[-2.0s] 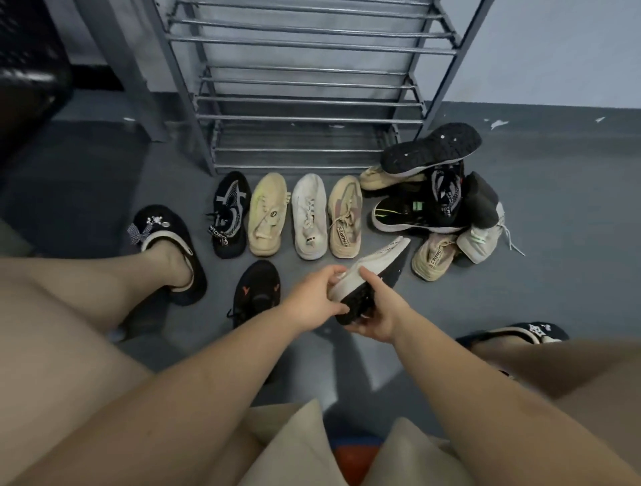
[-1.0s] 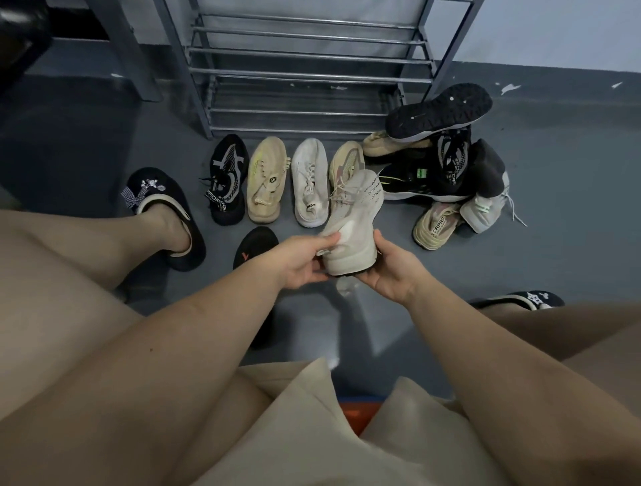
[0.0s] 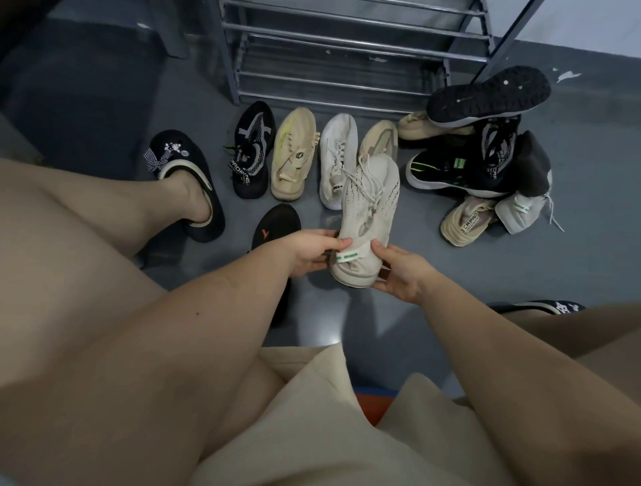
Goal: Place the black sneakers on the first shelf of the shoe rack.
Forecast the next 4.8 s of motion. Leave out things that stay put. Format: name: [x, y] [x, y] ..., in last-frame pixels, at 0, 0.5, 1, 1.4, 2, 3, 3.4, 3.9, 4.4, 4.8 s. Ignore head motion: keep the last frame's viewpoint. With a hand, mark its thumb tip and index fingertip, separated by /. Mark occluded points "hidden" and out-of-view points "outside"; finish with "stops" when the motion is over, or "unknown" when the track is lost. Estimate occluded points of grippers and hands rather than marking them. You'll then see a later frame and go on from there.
white knit sneaker: [367, 219] [350, 231] [333, 260] [330, 272] stops
black sneaker with grey pattern: [498, 147] [498, 147] [498, 147] [498, 147] [498, 147] [498, 147] [498, 147] [497, 144] [500, 149] [477, 173]
left hand: [354, 242]/[353, 237] [340, 255]/[345, 254] [323, 283]/[326, 285] [320, 257]/[312, 246] [406, 224]/[395, 204] [479, 173]/[481, 154] [485, 160]/[475, 134] [492, 168]/[475, 162] [485, 162]/[485, 160] [455, 192]/[462, 184]
right hand: [367, 243]/[361, 243] [353, 250]/[350, 253] [336, 275]/[335, 282] [354, 259]/[367, 259] [453, 243]/[473, 234] [504, 174]/[520, 167] [502, 169]/[522, 157] [503, 161]/[510, 162] [502, 156]/[515, 164] [466, 186]/[473, 189]

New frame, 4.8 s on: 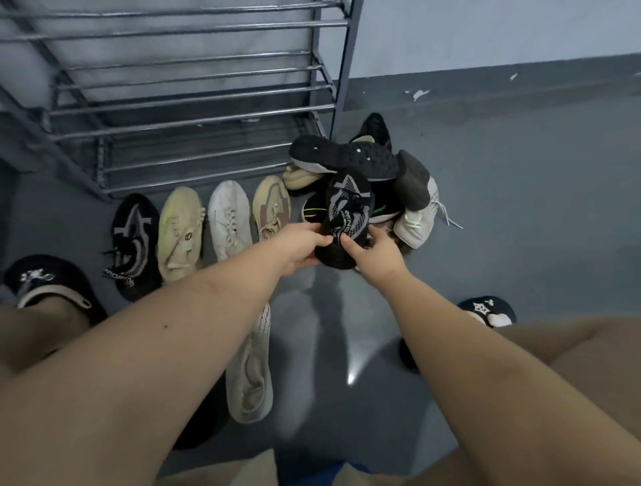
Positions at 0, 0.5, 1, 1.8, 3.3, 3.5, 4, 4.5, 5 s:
black sneaker with grey pattern: [346, 216] [299, 260] [242, 247] [174, 223] [205, 128] [174, 63] outside outside outside
black sneaker with grey pattern: [134, 246] [134, 246] [134, 246] [144, 245] [141, 140] [101, 84] outside outside outside
left hand: [331, 241]/[338, 230] [280, 296]/[284, 274] [219, 288]/[225, 266] [145, 278]/[122, 276] [107, 180]/[117, 180] [45, 110]/[72, 118] outside outside outside
right hand: [336, 235]/[350, 230] [289, 296]/[304, 276] [228, 286]/[263, 244] [168, 257]/[193, 220] [202, 177]/[215, 126] [167, 113]/[184, 53] outside outside outside

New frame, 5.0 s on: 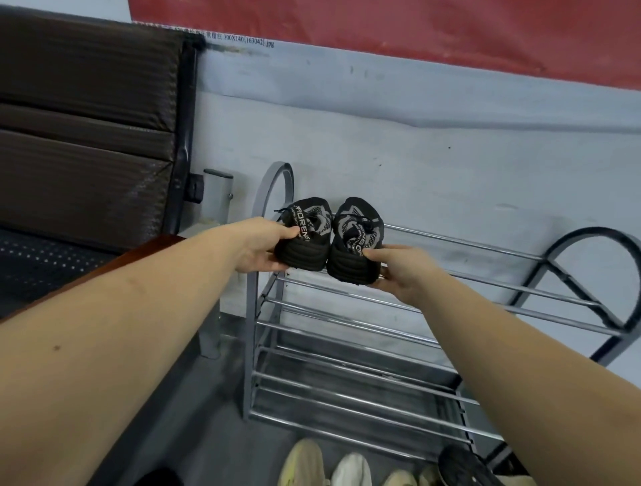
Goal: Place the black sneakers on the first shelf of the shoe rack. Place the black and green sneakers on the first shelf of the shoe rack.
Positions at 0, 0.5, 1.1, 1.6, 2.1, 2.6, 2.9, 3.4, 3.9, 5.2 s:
black sneaker with grey pattern: [304, 233] [307, 235] [310, 219] [310, 219] [310, 219] hidden hidden hidden hidden hidden
black and green sneaker: [466, 469] [466, 469] [466, 469] [466, 469] [466, 469] [466, 469] outside outside outside outside
left hand: [301, 233]/[304, 237] [294, 236]/[304, 240] [350, 266]/[336, 210] outside/[524, 462] outside outside outside/[486, 456] outside outside outside
right hand: [361, 256]/[362, 253] [363, 256]/[362, 255] [377, 297]/[400, 239] outside outside outside outside outside outside outside

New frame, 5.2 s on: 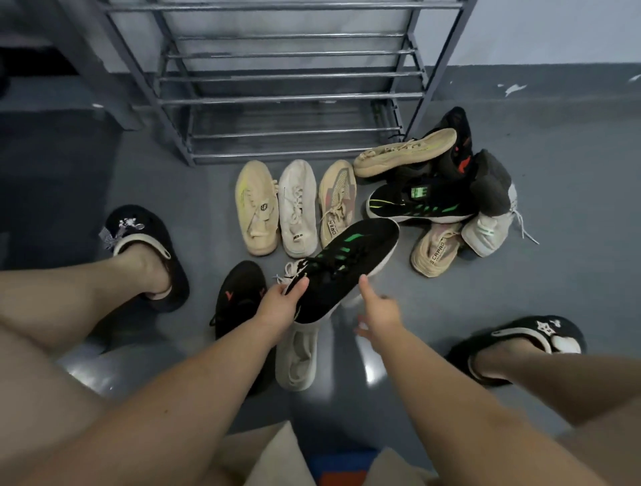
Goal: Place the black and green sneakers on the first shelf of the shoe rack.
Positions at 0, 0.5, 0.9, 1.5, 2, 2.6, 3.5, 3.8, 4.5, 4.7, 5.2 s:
black and green sneaker: [343, 269] [348, 291] [365, 299] [359, 331] stops
black and green sneaker: [421, 201] [421, 201] [421, 201] [421, 201] [421, 201] [421, 201] [414, 211] [416, 215] [373, 267] [357, 286] [355, 296]
left hand: [305, 278]/[306, 289] [321, 293]/[323, 312] [340, 331]/[341, 341] [339, 333]/[329, 323] [349, 310]/[347, 274] [394, 246]/[392, 212] [398, 195]/[370, 190] [397, 195]/[388, 205] [363, 273]/[372, 286] [351, 294]/[351, 301] [348, 302]/[352, 311]
right hand: [360, 275]/[377, 294] [340, 318]/[346, 307] [369, 336]/[373, 314] [360, 330]/[370, 314] [367, 315]/[387, 289] [436, 232]/[456, 211] [431, 215]/[438, 215] [444, 211]/[450, 215] [387, 266]/[397, 249] [372, 293]/[377, 273] [353, 320]/[357, 312]

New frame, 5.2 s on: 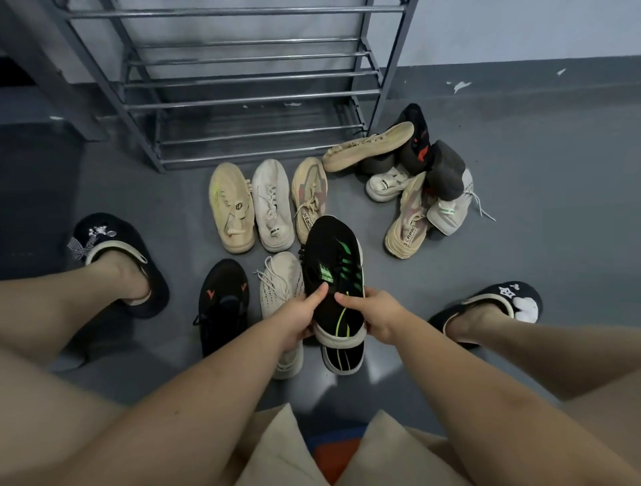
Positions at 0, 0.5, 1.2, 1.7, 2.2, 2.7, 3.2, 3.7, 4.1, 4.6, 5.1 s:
black and green sneaker: [343, 359] [342, 305] [342, 303] [337, 291] [320, 274] [284, 185] [246, 95] [200, 5] outside outside outside
black and green sneaker: [335, 281] [393, 304] [385, 312] [381, 305] [371, 278] [357, 183] [332, 102] [302, 12] outside outside outside
left hand: [327, 282]/[332, 292] [332, 321]/[323, 333] [342, 324]/[333, 336] [331, 300]/[331, 307] [317, 281]/[323, 286] [280, 195]/[289, 196] [244, 99]/[258, 113] [198, 25]/[217, 35] outside outside outside
right hand: [333, 298]/[337, 293] [392, 326]/[397, 317] [378, 335]/[386, 333] [377, 316]/[376, 320] [367, 292]/[371, 293] [362, 205]/[357, 196] [335, 116]/[333, 93] [311, 29]/[301, 15] outside outside outside

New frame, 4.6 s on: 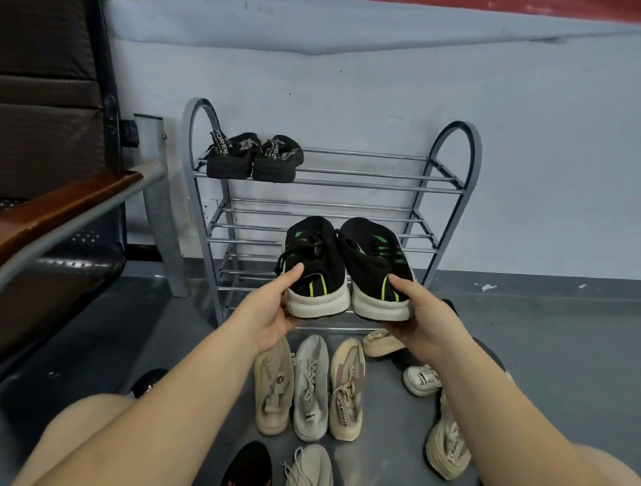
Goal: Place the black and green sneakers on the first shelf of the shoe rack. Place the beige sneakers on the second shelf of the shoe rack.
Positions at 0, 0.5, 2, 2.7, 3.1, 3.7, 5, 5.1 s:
black and green sneaker: [314, 267] [339, 262] [367, 156] [364, 164] [364, 164] [364, 164] hidden hidden
black and green sneaker: [377, 269] [410, 268] [408, 164] [407, 170] [407, 170] [407, 170] hidden hidden
left hand: [306, 268]/[317, 272] [328, 264]/[340, 268] [363, 149]/[368, 158] [370, 169]/[348, 164] [397, 269]/[386, 226] [435, 343]/[424, 301] [485, 381]/[476, 388] [484, 387]/[478, 388]
right hand: [384, 277]/[380, 273] [421, 281]/[412, 273] [418, 160]/[408, 169] [418, 189]/[436, 167] [424, 282]/[440, 247] [471, 351]/[472, 310] [493, 392]/[504, 387] [494, 392]/[504, 387]

